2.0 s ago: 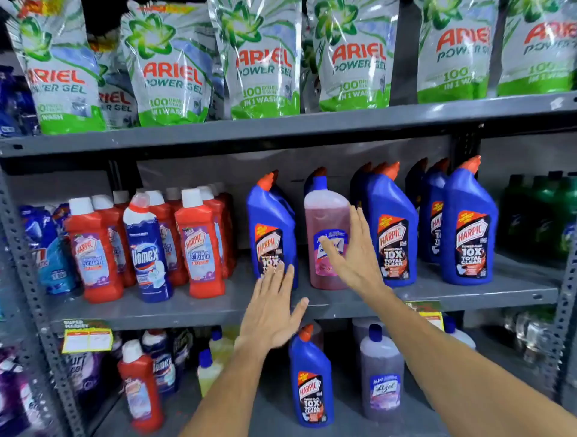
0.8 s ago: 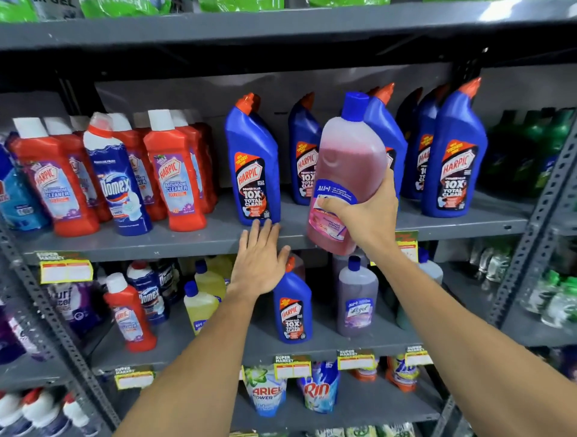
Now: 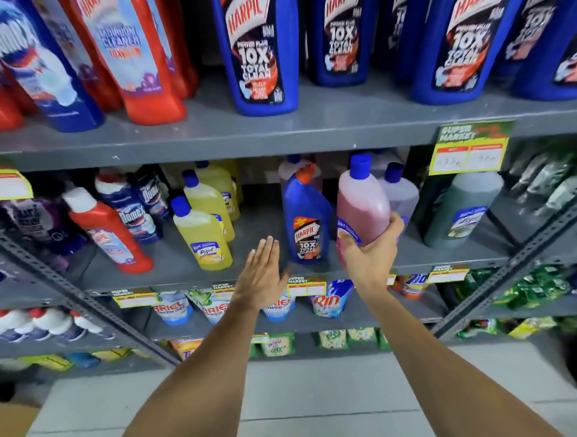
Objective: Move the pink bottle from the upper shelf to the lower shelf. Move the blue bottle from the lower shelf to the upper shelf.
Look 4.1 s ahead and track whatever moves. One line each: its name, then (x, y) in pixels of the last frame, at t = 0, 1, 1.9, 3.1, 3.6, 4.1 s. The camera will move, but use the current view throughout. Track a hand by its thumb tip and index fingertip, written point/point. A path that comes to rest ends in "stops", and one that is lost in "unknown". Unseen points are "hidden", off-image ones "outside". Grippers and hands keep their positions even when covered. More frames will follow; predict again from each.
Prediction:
pink Lizol bottle: (362, 209) (346, 205) stops
blue Harpic bottle: (307, 216) (307, 216) (303, 212) (290, 189) outside (355, 6)
left hand: (288, 266)/(274, 238) (281, 271)/(269, 251) (272, 275)/(260, 254) (227, 204)/(191, 165) (266, 134)/(233, 109) (267, 133)/(238, 111)
right hand: (343, 234)/(382, 213) (335, 243)/(357, 234) (299, 225)/(319, 186) (291, 218)/(307, 161) outside (333, 56)/outside

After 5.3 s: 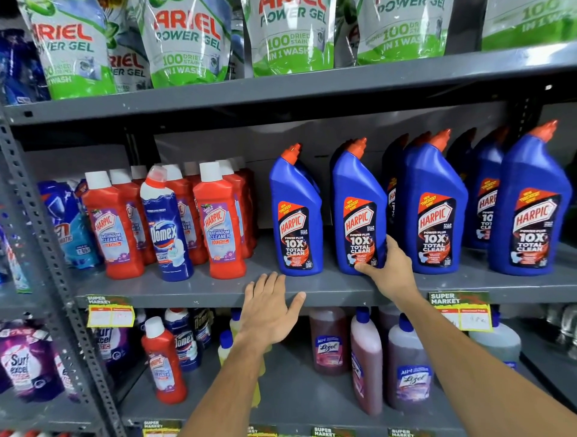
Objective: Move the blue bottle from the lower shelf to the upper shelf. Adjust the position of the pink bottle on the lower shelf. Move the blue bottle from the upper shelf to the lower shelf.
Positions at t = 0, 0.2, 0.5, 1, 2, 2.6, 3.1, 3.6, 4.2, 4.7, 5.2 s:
pink Lizol bottle: (366, 362) (366, 362) (366, 362) (366, 362) (369, 352) (333, 359) (335, 356) (335, 353) (335, 353) (326, 346) (326, 346)
left hand: (300, 291)/(281, 272) (299, 291)/(281, 272) (299, 290)/(281, 272) (296, 343)/(279, 309) (294, 422)/(285, 395) (294, 421)/(285, 395) (294, 422)/(285, 395) (295, 423)/(285, 396) (294, 422)/(285, 395) (286, 407)/(271, 372) (180, 315)/(149, 285)
right hand: (355, 268)/(376, 241) (354, 268)/(375, 241) (354, 267)/(376, 241) (350, 316)/(362, 286) (357, 395)/(378, 383) (328, 419)/(340, 388) (336, 411)/(344, 382) (336, 408)/(345, 381) (338, 405)/(345, 380) (316, 393)/(337, 355) (233, 296)/(248, 255)

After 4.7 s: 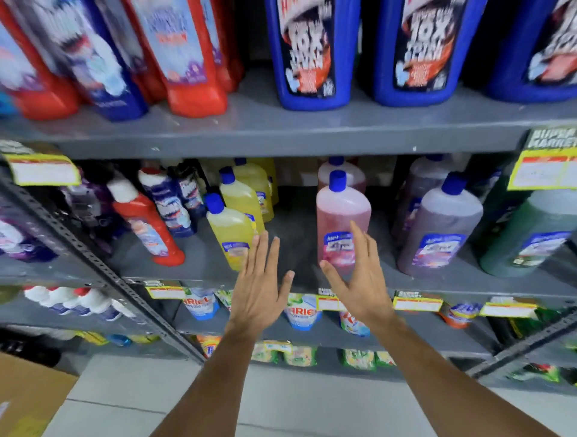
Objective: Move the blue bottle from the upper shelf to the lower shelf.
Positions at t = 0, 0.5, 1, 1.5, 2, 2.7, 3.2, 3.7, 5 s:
dark blue Domex bottle: (88, 50) (88, 50) (88, 50) (79, 14) (61, 7) (5, 124) (149, 239) (176, 227) (156, 213)
left hand: (289, 272)/(272, 239) (115, 158)/(48, 105) (49, 139)/(29, 106) (57, 142)/(49, 117) (57, 142)/(50, 119) (34, 193)/outside (130, 276)/(117, 253) (151, 276)/(145, 257) (155, 277)/(148, 256)
right hand: (326, 261)/(354, 222) (191, 114)/(213, 34) (40, 64)/outside (59, 67)/outside (52, 71)/(79, 6) (23, 196)/(23, 106) (150, 274)/(161, 233) (177, 251)/(194, 226) (137, 235)/(158, 213)

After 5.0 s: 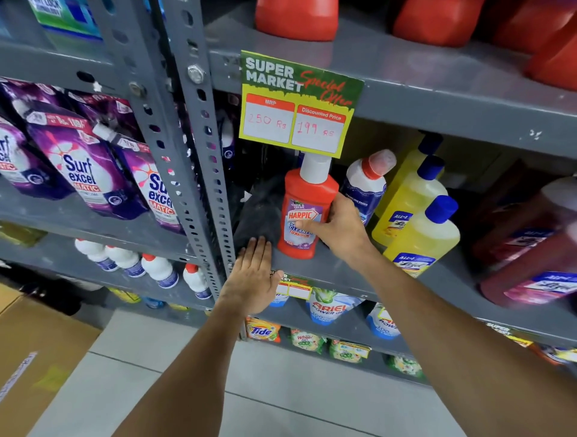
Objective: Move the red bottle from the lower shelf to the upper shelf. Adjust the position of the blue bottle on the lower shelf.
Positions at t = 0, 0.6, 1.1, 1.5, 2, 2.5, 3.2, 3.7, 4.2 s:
red Harpic bottle: (305, 211) (344, 242) outside outside outside outside outside outside outside
left hand: (279, 269)/(265, 240) (276, 274)/(256, 235) (310, 102)/outside (346, 84)/(311, 24) (345, 85)/(309, 35) (345, 85)/(310, 34) (349, 82)/(313, 36) (348, 82)/(310, 33) (289, 214)/(260, 180)
right hand: (296, 223)/(313, 196) (336, 270)/(342, 229) outside outside (457, 67)/outside (453, 51)/outside (447, 47)/outside (449, 52)/outside (393, 214)/(416, 188)

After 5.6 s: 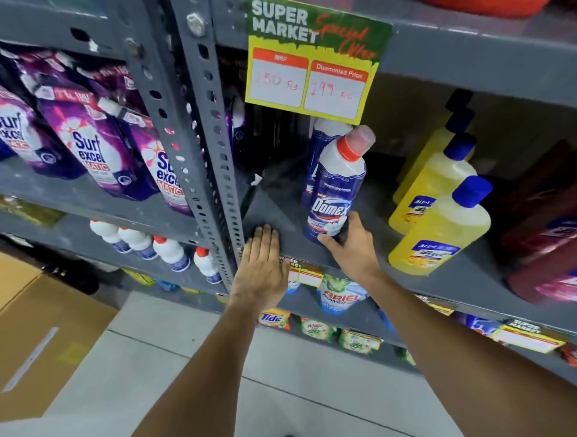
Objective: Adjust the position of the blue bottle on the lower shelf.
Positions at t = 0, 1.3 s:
dark blue Domex bottle: (335, 189) (323, 182)

